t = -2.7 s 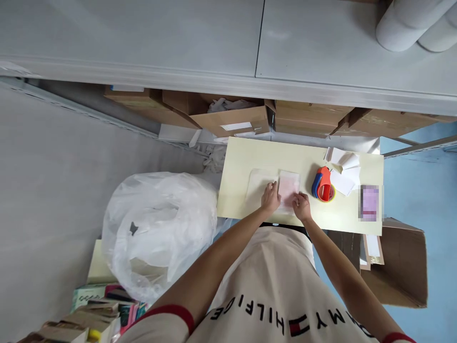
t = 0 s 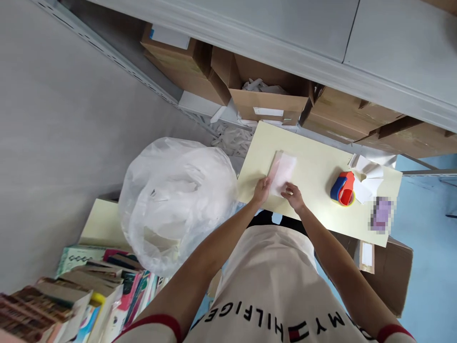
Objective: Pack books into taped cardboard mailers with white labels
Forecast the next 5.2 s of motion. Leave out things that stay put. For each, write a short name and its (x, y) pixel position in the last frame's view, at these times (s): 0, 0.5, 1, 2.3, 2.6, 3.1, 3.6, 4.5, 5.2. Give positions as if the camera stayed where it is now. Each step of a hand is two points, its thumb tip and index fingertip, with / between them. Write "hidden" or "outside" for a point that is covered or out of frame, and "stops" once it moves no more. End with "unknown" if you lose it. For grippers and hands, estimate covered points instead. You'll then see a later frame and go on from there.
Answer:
pink book in bubble wrap: (281, 173) (270, 150) stops
brown cardboard mailer with white label: hidden hidden hidden outside outside outside outside outside (306, 272)
right hand: (281, 192)/(284, 183) (270, 171)/(273, 158) (280, 195)/(282, 178) outside outside outside outside outside (353, 248)/(347, 235)

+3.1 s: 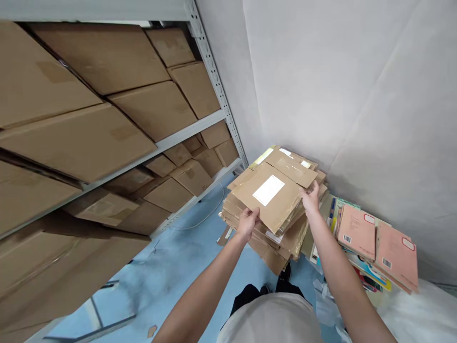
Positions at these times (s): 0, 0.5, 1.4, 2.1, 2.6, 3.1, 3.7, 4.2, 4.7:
brown cardboard mailer with white label: (274, 188) (255, 203) outside hidden hidden hidden hidden hidden hidden
left hand: (261, 207)/(256, 211) (226, 210)/(222, 210) (318, 328)/(310, 307) outside outside unknown
right hand: (300, 188)/(314, 181) (296, 211)/(315, 201) outside unknown

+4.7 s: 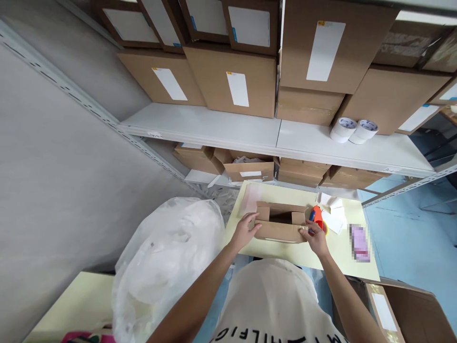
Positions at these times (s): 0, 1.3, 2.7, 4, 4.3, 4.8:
brown cardboard mailer with white label: (280, 223) (283, 226) (282, 224) (275, 231) stops
orange and blue tape dispenser: (317, 218) (317, 218) (318, 219) (299, 224) (292, 225) (281, 227)
left hand: (261, 224)/(260, 216) (264, 226)/(266, 212) (283, 237)/(283, 217) (283, 213)/(283, 218) (269, 219)/(268, 226) (259, 228)/(258, 230)

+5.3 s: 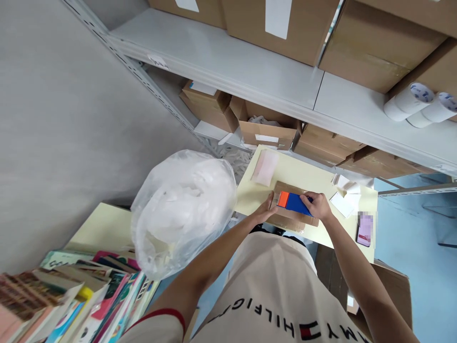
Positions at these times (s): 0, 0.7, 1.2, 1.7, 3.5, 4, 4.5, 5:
brown cardboard mailer with white label: (294, 205) (298, 203) (301, 200) (305, 200) (304, 201) (301, 200) (309, 199) (306, 203)
orange and blue tape dispenser: (296, 203) (336, 212) (332, 211) (332, 211) (335, 229) stops
right hand: (301, 195)/(301, 202) (338, 204)/(338, 211) (336, 205)/(331, 209) (332, 206)/(334, 212) unknown

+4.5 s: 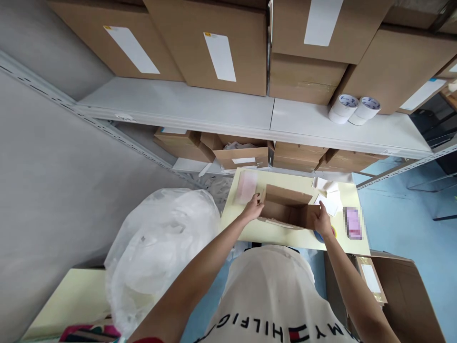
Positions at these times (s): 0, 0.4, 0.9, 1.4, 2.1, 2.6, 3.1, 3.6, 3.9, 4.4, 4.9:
pink book in bubble wrap: (246, 186) (246, 186) (246, 186) (246, 186) (246, 186) (235, 175) (283, 195) (283, 202) stops
brown cardboard mailer with white label: (287, 208) (284, 212) (283, 209) (285, 207) (285, 202) (282, 201) (283, 202) (283, 201) (282, 201) (283, 201) (283, 195)
left hand: (264, 204)/(260, 193) (264, 211)/(262, 201) (271, 224)/(263, 198) (266, 218)/(262, 203) (249, 196)/(241, 188) (229, 185)/(230, 181) (271, 191)/(277, 189) (260, 200)/(252, 187) (264, 221)/(262, 199) (261, 209)/(262, 205) (262, 201)/(265, 196)
right hand: (314, 214)/(317, 202) (296, 228)/(304, 226) (290, 232)/(307, 210) (293, 225)/(311, 210) (291, 220)/(311, 210) (290, 219)/(308, 208) (291, 216)/(307, 206) (302, 214)/(315, 203) (306, 219)/(304, 204) (299, 218)/(295, 214) (300, 204)/(299, 200)

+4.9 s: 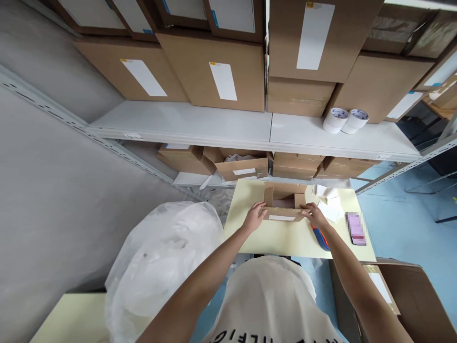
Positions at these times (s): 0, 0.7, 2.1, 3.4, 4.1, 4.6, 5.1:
brown cardboard mailer with white label: (284, 202) (283, 201) (288, 216) (281, 218) stops
orange and blue tape dispenser: (321, 236) (321, 236) (329, 209) (299, 211) (296, 215) stops
left hand: (265, 209)/(267, 205) (266, 205)/(264, 196) (282, 231)/(282, 209) (280, 205)/(286, 209) (262, 212)/(263, 217) (258, 214)/(253, 207) (278, 237)/(278, 200)
right hand: (301, 210)/(300, 206) (298, 199)/(302, 186) (332, 213)/(330, 220) (304, 203)/(314, 213) (297, 207)/(307, 217) stops

